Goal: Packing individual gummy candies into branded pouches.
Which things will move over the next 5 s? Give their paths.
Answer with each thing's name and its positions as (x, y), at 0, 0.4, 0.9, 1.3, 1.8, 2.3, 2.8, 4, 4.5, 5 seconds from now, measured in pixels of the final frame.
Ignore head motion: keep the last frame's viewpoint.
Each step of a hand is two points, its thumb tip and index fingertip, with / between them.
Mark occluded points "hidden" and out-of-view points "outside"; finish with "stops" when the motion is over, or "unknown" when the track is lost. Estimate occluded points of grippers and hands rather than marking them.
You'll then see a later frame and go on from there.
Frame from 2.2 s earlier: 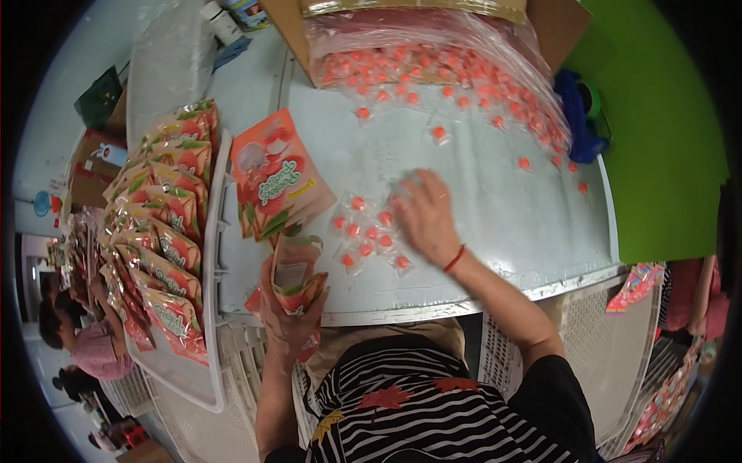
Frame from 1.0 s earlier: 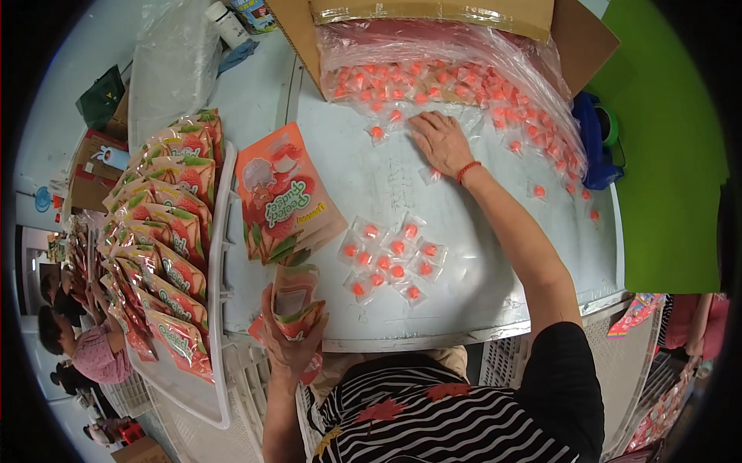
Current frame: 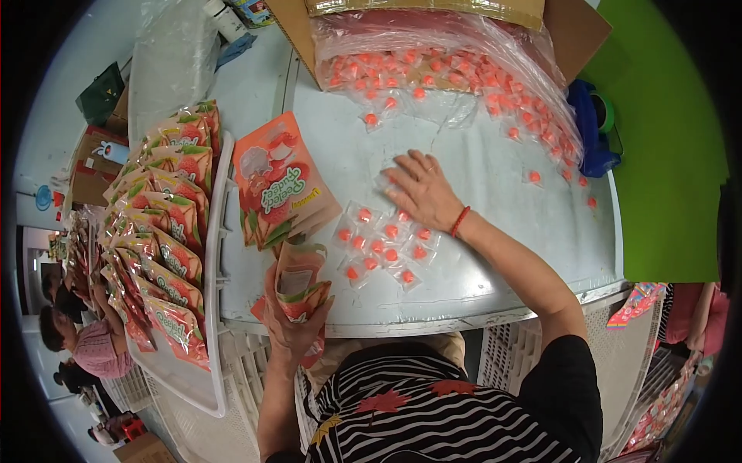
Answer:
orange Peeled Fudge pouch: (297, 297) (291, 301) (300, 286) (308, 271) (322, 260) (293, 255) (280, 277) (302, 261) (264, 257) (236, 284)
bunch of wrapped pink gummy candies: (385, 237) (389, 232) (387, 238) (385, 240) (380, 242) (356, 263) (371, 229) (339, 229) (347, 222) (359, 211)
left hand: (327, 302)/(276, 264) (322, 307)/(269, 270) (335, 294)/(299, 255) (354, 274)/(324, 229) (374, 266)/(343, 219) (330, 257)/(267, 222) (312, 277)/(252, 251) (360, 258)/(322, 216) (303, 264)/(250, 235) (272, 285)/(232, 272)
right hand: (392, 190)/(390, 169) (374, 149)/(374, 133) (403, 232)/(403, 204) (391, 214)/(390, 205) (359, 210)/(364, 203) (364, 230)/(363, 199) (363, 258)/(360, 234) (312, 238)/(333, 208) (364, 191)/(368, 167) (345, 246)/(336, 230)

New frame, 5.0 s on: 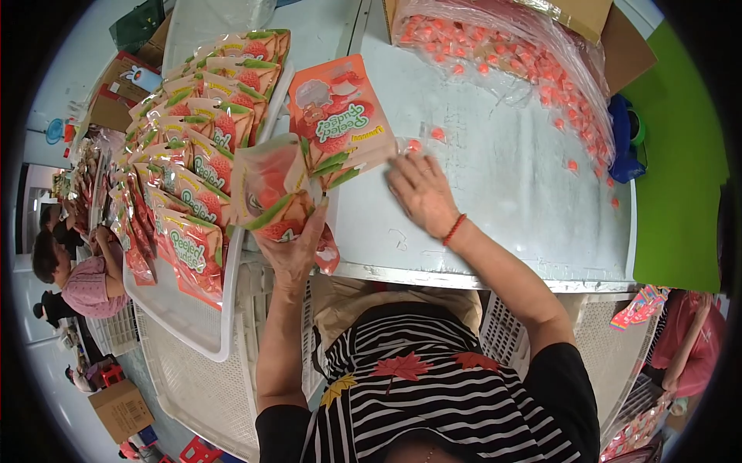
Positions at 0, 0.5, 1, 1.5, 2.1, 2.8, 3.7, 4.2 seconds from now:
orange Peeled Fudge pouch: (282, 203) (338, 187) (370, 175) (369, 172) (403, 199) (379, 205) (372, 232) (329, 255)
bunch of wrapped pink gummy candies: (417, 156) (439, 145) (428, 107) (386, 150) hidden hidden hidden hidden
left hand: (323, 209)/(280, 189) (373, 197)/(309, 155) (407, 191)/(361, 142) (406, 178)/(369, 137) (377, 143)/(381, 142) (355, 174)/(368, 174) (339, 194)/(349, 179) (307, 214)/(315, 205)
right hand: (394, 189)/(389, 171) (424, 140)/(430, 137) (442, 77)/(418, 81) (386, 158)/(390, 141) (410, 187)/(416, 166) (430, 229)/(440, 215) (389, 210)/(402, 182) (338, 236)/(361, 222)

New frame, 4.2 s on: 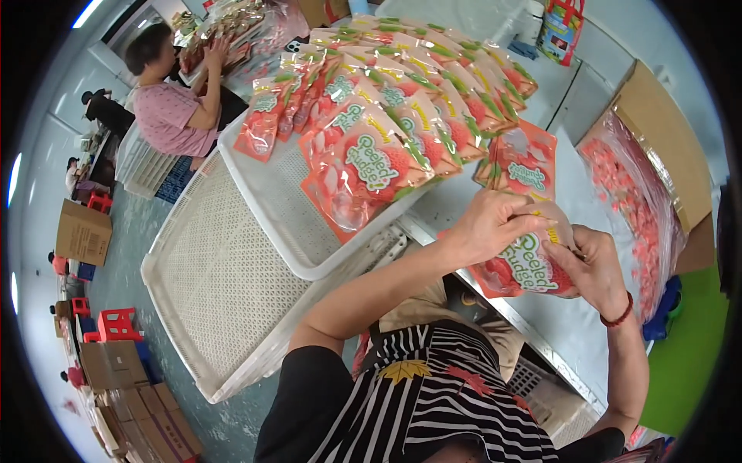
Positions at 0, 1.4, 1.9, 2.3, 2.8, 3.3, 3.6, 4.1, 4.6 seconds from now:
orange Peeled Fudge pouch: (524, 257) (315, 149) (315, 143) (346, 143) (339, 142) stops
orange Peeled Fudge pouch: (524, 164) (524, 164) (524, 164) (524, 164) (524, 164) (523, 167) (523, 168) (552, 226) (558, 243)
white plastic tray of filled pouches: (365, 139) (374, 131) (366, 137) (378, 137) (396, 117) stops
left hand: (534, 222)/(532, 220) (318, 97)/(309, 101) (317, 93)/(310, 97) (337, 93)/(330, 98) (475, 143)/(475, 132) (505, 199)/(519, 182) (508, 191)/(514, 180) (549, 273)/(542, 267) (553, 275)/(555, 268)
right hand: (547, 249)/(556, 251) (440, 168)/(445, 171) (440, 161)/(433, 166) (470, 155)/(461, 161) (451, 258)/(449, 245) (498, 290)/(493, 280) (499, 288)/(493, 279) (558, 270)/(547, 273) (567, 284)/(559, 295)

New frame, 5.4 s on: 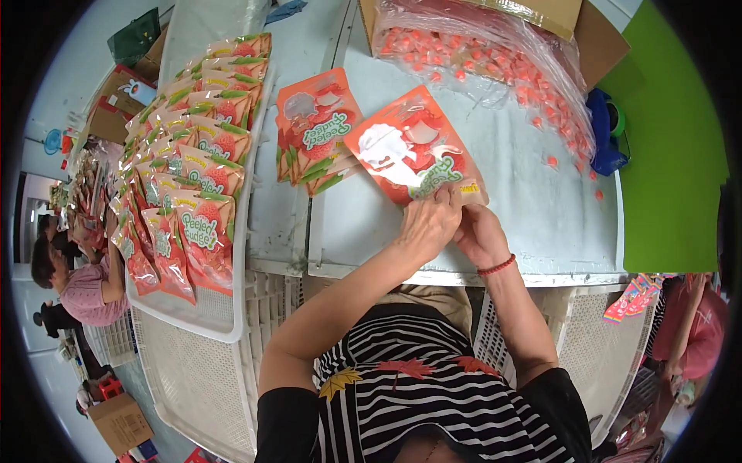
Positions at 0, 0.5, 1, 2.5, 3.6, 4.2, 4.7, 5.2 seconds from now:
orange Peeled Fudge pouch: (417, 154) (435, 204) (425, 217) (376, 227) (350, 229) (339, 226) (332, 224) (340, 220)
bunch of wrapped pink gummy candies: hidden hidden hidden (489, 143) (457, 166) (454, 167) (413, 191) (413, 191)
left hand: (447, 208)/(451, 185) (453, 266)/(481, 197) (442, 262)/(472, 199) (397, 245)/(373, 183) (373, 248)/(334, 188) (364, 242)/(323, 184) (352, 243)/(310, 188) (358, 240)/(324, 181)
right hand: (464, 194)/(448, 191) (470, 195)/(439, 183) (449, 218)/(431, 212) (494, 146)/(502, 131) (471, 118)/(467, 109) (447, 166)/(460, 137) (430, 145)/(446, 119) (475, 119)/(486, 105)

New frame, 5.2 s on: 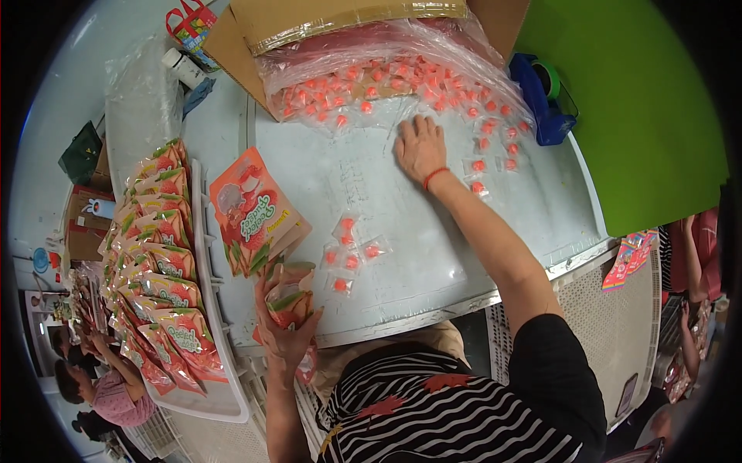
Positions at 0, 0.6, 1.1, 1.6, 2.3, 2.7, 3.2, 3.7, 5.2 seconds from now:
left hand: (314, 315)/(262, 276) (313, 323)/(260, 287) (313, 325)/(260, 289) (308, 322)/(257, 289) (309, 321)/(256, 287) (306, 323)/(254, 290) (312, 320)/(258, 285) (311, 316)/(258, 280) (303, 319)/(252, 286)
right hand: (397, 145)/(404, 125) (417, 129)/(415, 115) (484, 114)/(474, 108) (459, 136)/(455, 127) (475, 97)/(451, 95) (466, 172)/(466, 155) (403, 139)/(395, 126) (328, 224)/(330, 205) (518, 149)/(510, 142)

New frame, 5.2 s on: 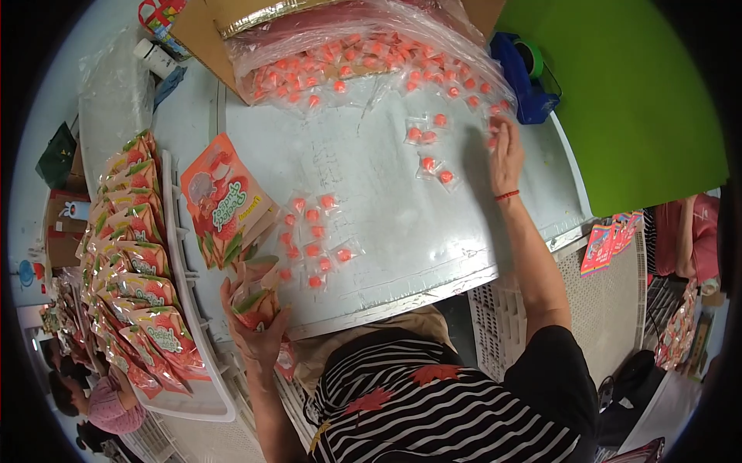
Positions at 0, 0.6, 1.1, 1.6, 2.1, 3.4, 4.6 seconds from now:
orange Peeled Fudge pouch: (256, 306) (260, 305) (266, 271) (273, 265) (272, 265) (280, 280) (266, 268)
bunch of wrapped pink gummy candies: (314, 240) (314, 240) (314, 240) (317, 226) (317, 225) (314, 222) (279, 215)
bunch of wrapped pink gummy candies: (431, 148) (419, 140) (381, 187) (312, 216) hidden hidden hidden
left hand: (280, 310)/(226, 278) (289, 313)/(231, 280) (312, 274)/(244, 239) (324, 264)/(260, 222) (323, 265)/(259, 229) (337, 268)/(276, 233) (327, 253)/(240, 218)
right hand: (498, 127)/(489, 120) (395, 158)/(400, 124) (379, 212)/(383, 183) (292, 200)/(296, 210) (295, 219)/(306, 220) (300, 221)/(309, 221) (236, 228)/(248, 213)

